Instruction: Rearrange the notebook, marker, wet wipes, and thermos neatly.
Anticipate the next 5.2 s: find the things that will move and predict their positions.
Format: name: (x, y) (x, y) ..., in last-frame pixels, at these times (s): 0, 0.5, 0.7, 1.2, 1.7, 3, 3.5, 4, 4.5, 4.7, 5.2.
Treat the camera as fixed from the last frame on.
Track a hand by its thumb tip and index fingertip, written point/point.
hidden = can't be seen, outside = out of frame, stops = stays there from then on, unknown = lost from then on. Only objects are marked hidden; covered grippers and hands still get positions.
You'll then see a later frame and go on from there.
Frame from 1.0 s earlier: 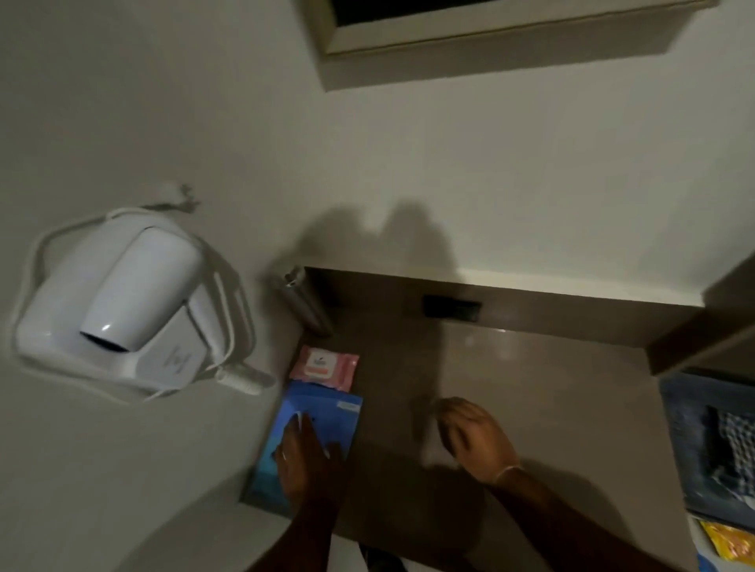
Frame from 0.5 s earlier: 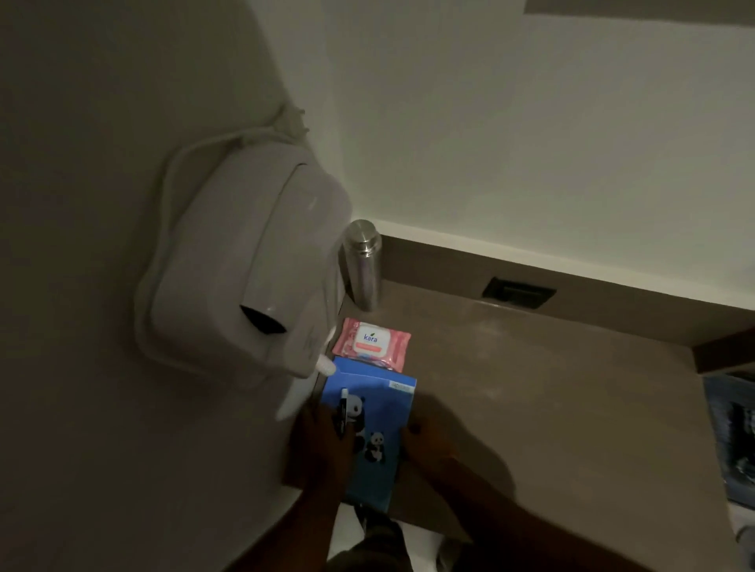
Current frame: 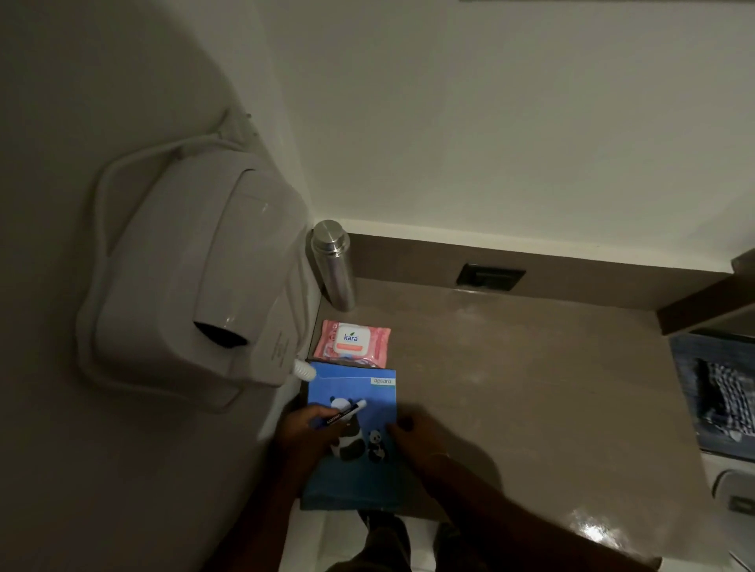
blue panda notebook: (350, 434) (415, 418) (478, 378) (517, 354) (507, 343) (497, 344) stops
white marker with blue cap: (343, 414) (408, 401) (516, 375) (545, 355) (553, 328) (559, 344) stops
pink wet wipes pack: (352, 343) (352, 343) (352, 343) (352, 343) (352, 343) (499, 437) (525, 452) (518, 453) stops
steel thermos: (335, 267) (335, 267) (335, 267) (335, 267) (335, 267) (335, 267) (335, 267) (334, 259) (431, 283) (433, 284) (439, 292)
left hand: (344, 425)/(345, 426) (419, 420)/(412, 381) (466, 400)/(465, 350) (490, 356)/(471, 326) (471, 349)/(466, 329) (528, 459)/(501, 422) (542, 437)/(512, 394) (368, 280)/(328, 286) (447, 307)/(412, 302) (446, 315)/(416, 309) (508, 402)/(480, 361)
right hand: (388, 419)/(393, 423) (419, 380)/(411, 402) (532, 354)/(506, 368) (555, 339)/(541, 354) (545, 322)/(558, 334) (584, 378)/(580, 390) (568, 381)/(565, 390) (555, 383)/(554, 383) (557, 378)/(556, 377) (565, 382)/(563, 380) (538, 374)/(558, 337)

